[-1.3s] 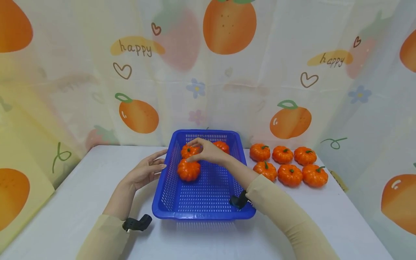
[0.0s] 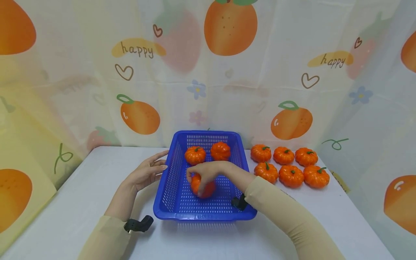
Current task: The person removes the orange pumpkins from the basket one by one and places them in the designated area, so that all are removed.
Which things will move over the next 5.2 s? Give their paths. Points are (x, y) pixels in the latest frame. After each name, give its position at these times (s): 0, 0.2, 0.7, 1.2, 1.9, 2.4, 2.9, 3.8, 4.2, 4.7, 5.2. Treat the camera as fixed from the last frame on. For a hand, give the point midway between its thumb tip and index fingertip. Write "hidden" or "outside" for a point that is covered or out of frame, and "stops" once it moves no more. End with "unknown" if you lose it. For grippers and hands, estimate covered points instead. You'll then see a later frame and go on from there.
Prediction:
small orange pumpkin: (203, 186) (204, 186) (198, 165) (205, 139) (232, 128) (251, 133) (265, 150) (274, 186) (273, 197) stops
right hand: (191, 188) (192, 187) (189, 165) (199, 137) (230, 124) (249, 132) (265, 151) (272, 182) (269, 191) stops

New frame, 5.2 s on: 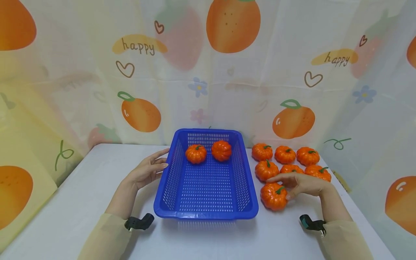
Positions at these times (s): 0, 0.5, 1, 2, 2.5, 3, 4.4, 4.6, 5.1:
small orange pumpkin: (222, 151) (222, 151) (222, 151) (222, 151) (222, 151) (222, 151) (218, 154) (217, 149) (214, 132)
right hand: (273, 188) (275, 188) (275, 186) (251, 132) (222, 121) (214, 130) (214, 151) (214, 147) (213, 132)

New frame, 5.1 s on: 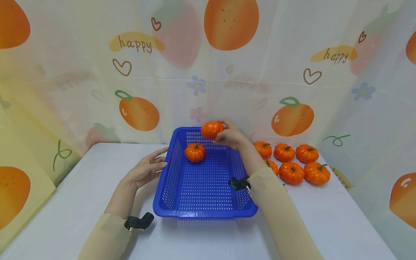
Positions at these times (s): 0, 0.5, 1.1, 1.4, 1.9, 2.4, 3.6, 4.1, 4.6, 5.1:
small orange pumpkin: (213, 131) (214, 118) (225, 110) (238, 110) (269, 123) (291, 136) (307, 177) (304, 190) (303, 197) (302, 197)
right hand: (212, 131) (212, 113) (224, 105) (237, 105) (269, 118) (292, 133) (305, 174) (302, 185) (300, 191) (299, 191)

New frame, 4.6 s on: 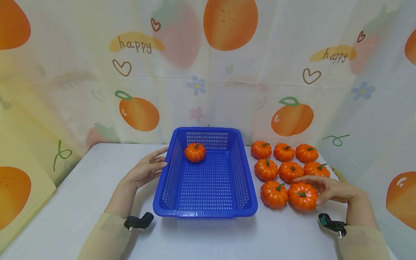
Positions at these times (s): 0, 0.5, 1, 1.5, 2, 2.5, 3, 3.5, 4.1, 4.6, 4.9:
right hand: (300, 191) (299, 190) (300, 189) (302, 188) (302, 178) (280, 156) (254, 133) (232, 113) (206, 114) (197, 133) (195, 139)

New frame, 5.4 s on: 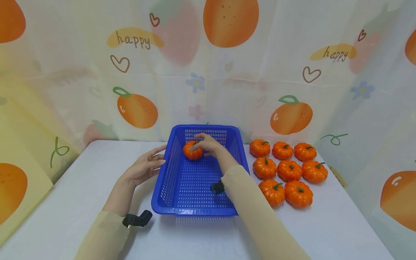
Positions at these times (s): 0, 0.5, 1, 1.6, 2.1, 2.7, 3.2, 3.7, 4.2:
small orange pumpkin: (193, 150) (189, 158) (194, 159) (192, 135) (190, 114) (215, 105) (254, 117) (288, 134) (317, 166)
right hand: (189, 143) (185, 155) (188, 156) (187, 131) (187, 111) (213, 103) (251, 115) (284, 132) (315, 162)

